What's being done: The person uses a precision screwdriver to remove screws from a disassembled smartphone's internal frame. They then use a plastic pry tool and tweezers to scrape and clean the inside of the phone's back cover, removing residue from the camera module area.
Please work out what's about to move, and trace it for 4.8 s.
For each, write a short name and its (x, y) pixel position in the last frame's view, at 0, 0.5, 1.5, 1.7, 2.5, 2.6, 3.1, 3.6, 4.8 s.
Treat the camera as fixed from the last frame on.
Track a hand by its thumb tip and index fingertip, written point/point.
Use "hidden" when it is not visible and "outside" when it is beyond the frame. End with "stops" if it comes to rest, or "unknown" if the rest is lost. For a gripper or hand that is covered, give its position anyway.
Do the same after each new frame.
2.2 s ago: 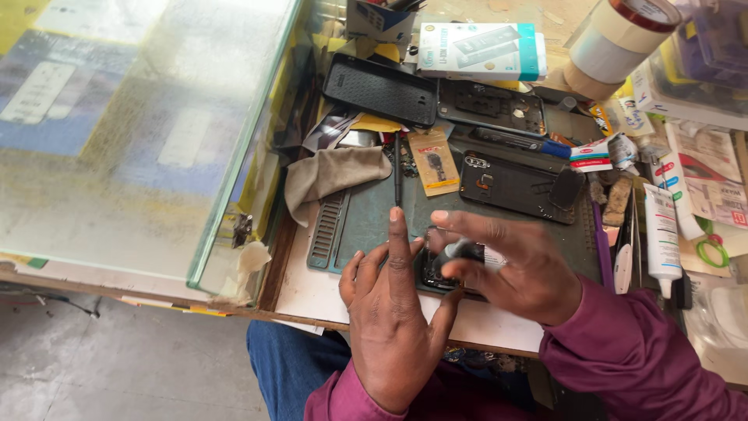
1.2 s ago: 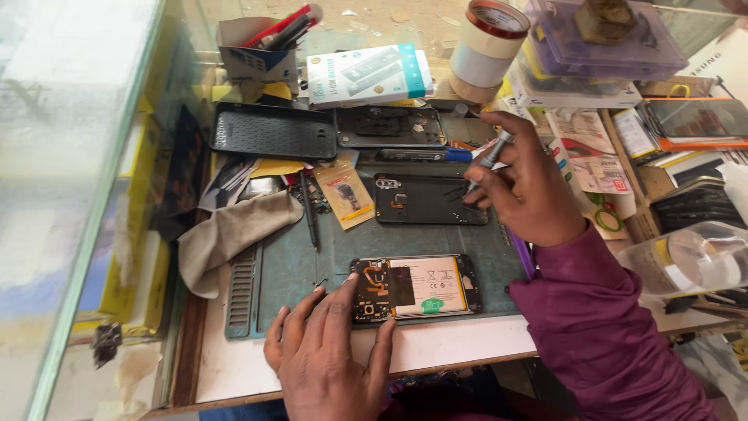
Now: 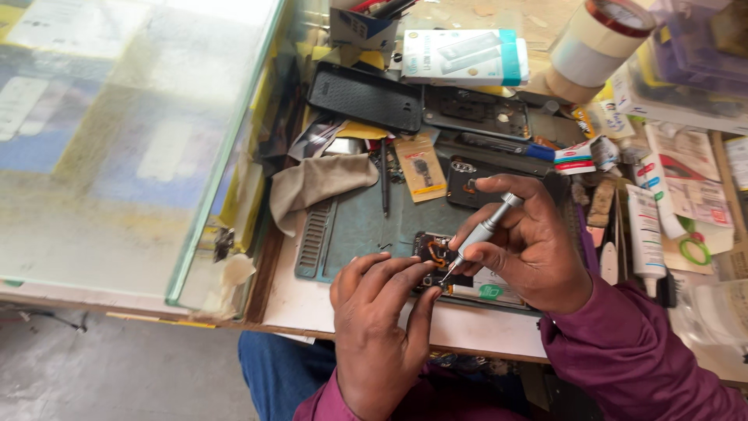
silver precision screwdriver: (480, 234) (471, 246) (478, 252) (479, 253) (476, 257) (476, 256) (475, 260) (463, 249) (420, 254)
left hand: (433, 291)/(425, 263) (427, 301)/(426, 287) (436, 311)/(435, 296) (437, 312)/(434, 295) (435, 311)/(431, 297) (434, 311)/(431, 296) (432, 314)/(428, 300) (438, 328)/(430, 319) (424, 323)/(415, 313)
right hand: (474, 249)/(483, 181) (465, 264)/(469, 195) (475, 272)/(478, 203) (475, 274)/(481, 205) (472, 277)/(479, 210) (473, 278)/(480, 209) (475, 281)/(484, 220) (457, 269)/(472, 214) (425, 273)/(421, 213)

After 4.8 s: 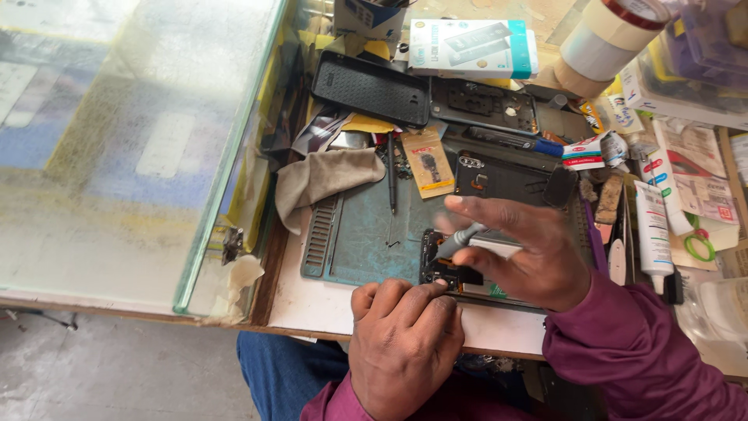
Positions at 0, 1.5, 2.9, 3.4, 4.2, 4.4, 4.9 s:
silver precision screwdriver: (456, 242) (479, 247) (533, 252) (529, 252) (544, 250) (545, 254) (539, 260)
left hand: (456, 310)/(449, 301) (474, 303)/(473, 295) (479, 299)/(482, 277) (471, 297)/(473, 279) (475, 288)/(476, 285) stops
right hand: (459, 261)/(460, 202) (462, 268)/(461, 219) (521, 282)/(543, 202) (519, 278)/(547, 209) (540, 272)/(576, 197) (538, 279)/(577, 208) (538, 294)/(565, 221)

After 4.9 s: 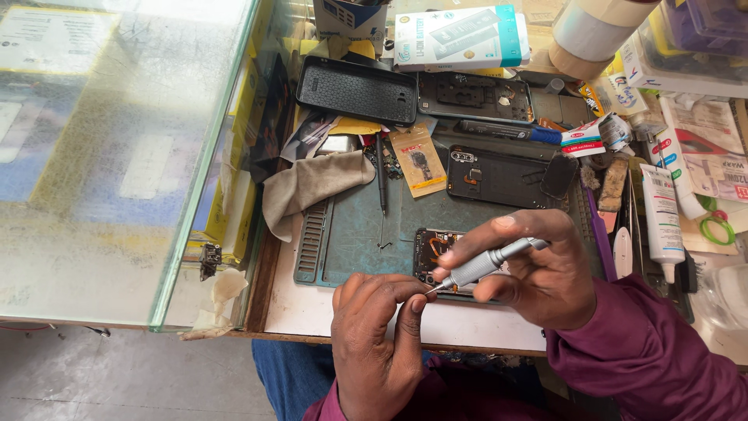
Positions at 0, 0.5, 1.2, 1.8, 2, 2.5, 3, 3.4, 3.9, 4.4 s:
silver precision screwdriver: (483, 264) (480, 261) (445, 222) (430, 217) (436, 211) (438, 217) (445, 209) (443, 228) (616, 137) (582, 155)
left hand: (423, 294)/(428, 293) (425, 295)/(430, 287) (446, 308)/(426, 273) (443, 305)/(424, 273) (440, 310)/(420, 277) (448, 307)/(428, 274) (451, 310)/(433, 278) (463, 308)/(446, 277) stops
right hand: (487, 298)/(502, 225) (484, 280)/(500, 205) (432, 241)/(439, 192) (422, 245)/(417, 183) (422, 237)/(421, 178) (428, 244)/(429, 186) (434, 238)/(435, 171) (437, 249)/(430, 204) (584, 151)/(641, 71) (561, 170)/(585, 102)

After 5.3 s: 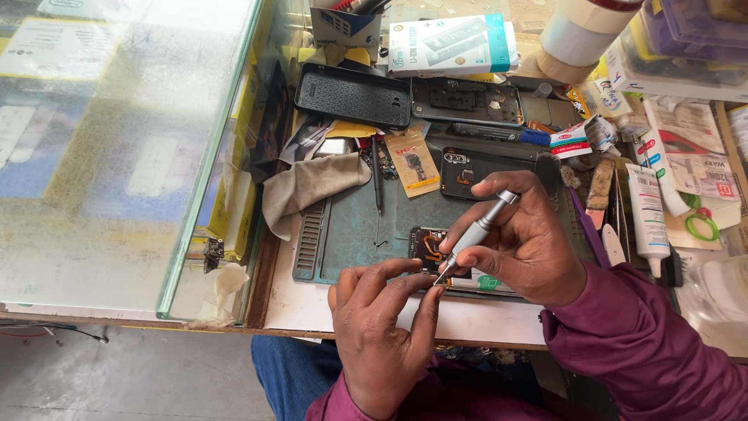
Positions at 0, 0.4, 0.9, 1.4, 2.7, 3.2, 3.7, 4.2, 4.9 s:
silver precision screwdriver: (473, 235) (470, 238) (471, 241) (469, 245) (469, 235) (448, 249) (441, 251) (431, 261) (432, 259)
right hand: (471, 256)/(480, 189) (466, 258)/(473, 194) (467, 262)/(473, 194) (464, 271)/(473, 203) (453, 256)/(472, 194) (436, 276)/(441, 218) (430, 278)/(434, 222) (425, 284)/(420, 234) (423, 283)/(413, 245)

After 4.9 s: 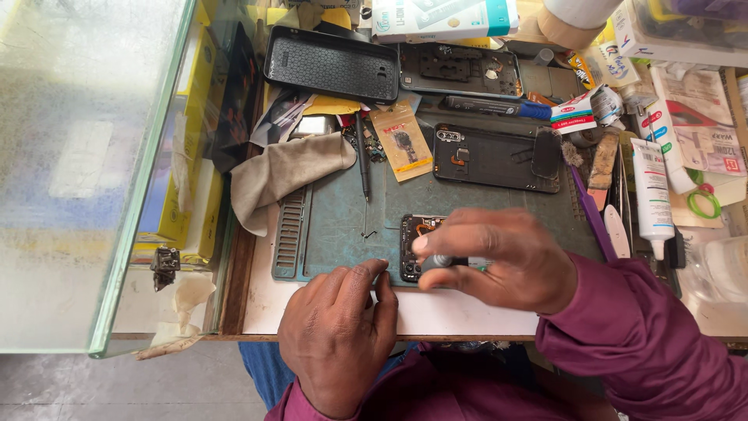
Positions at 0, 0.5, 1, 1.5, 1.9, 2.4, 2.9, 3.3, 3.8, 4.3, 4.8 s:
silver precision screwdriver: (439, 261) (416, 274) (595, 123) (564, 134) (562, 135) (494, 214) (508, 225) (498, 238) (492, 244) (491, 248) (479, 252)
left hand: (385, 277)/(380, 265) (384, 279)/(382, 267) (379, 288)/(377, 270) (376, 294)/(375, 268) (379, 293)/(374, 272) (396, 280)/(390, 270) (441, 280)/(432, 264) (444, 283)/(435, 267) (441, 288)/(439, 274) (438, 286)/(436, 273) (429, 281)/(430, 264)
right hand: (429, 288)/(418, 247) (424, 300)/(416, 255) (568, 134)/(607, 62) (543, 145)/(565, 83) (541, 149)/(564, 84) (484, 233)/(512, 175) (498, 251)/(536, 193) (482, 266)/(516, 208) (479, 273)/(512, 216) (483, 277)/(514, 223) (483, 267)/(513, 225)

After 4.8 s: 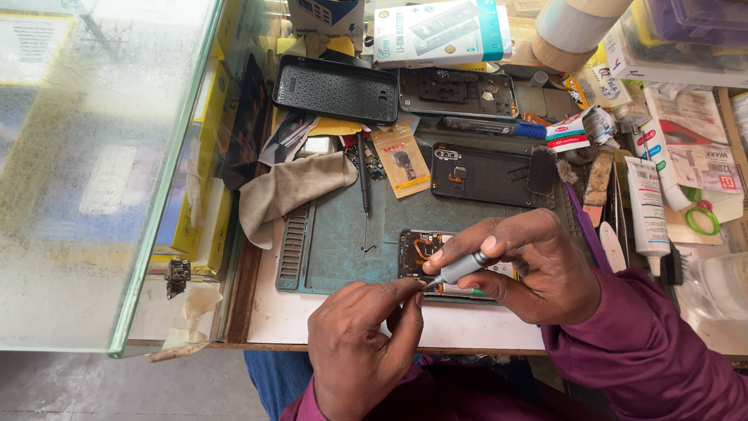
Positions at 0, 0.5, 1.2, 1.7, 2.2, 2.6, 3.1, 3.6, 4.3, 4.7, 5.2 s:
silver precision screwdriver: (460, 269) (516, 210) (502, 223) (597, 177) (596, 224) (578, 218) (576, 224) (569, 223) (561, 219) (583, 223) (584, 220)
left hand: (415, 297)/(416, 281) (433, 304)/(430, 272) (407, 306)/(410, 262) (413, 301)/(415, 258) (419, 303)/(413, 263) (418, 301)/(412, 259) (418, 302)/(413, 259) (418, 302)/(412, 259) (421, 305)/(414, 260) stops
right hand: (467, 284)/(490, 244) (507, 228)/(549, 176) (495, 236)/(527, 185) (581, 184)/(657, 126) (572, 234)/(616, 192) (552, 231)/(587, 188) (548, 236)/(580, 197) (572, 238)/(583, 186) (552, 237)/(568, 180) (558, 240)/(585, 182) (557, 236)/(584, 180)

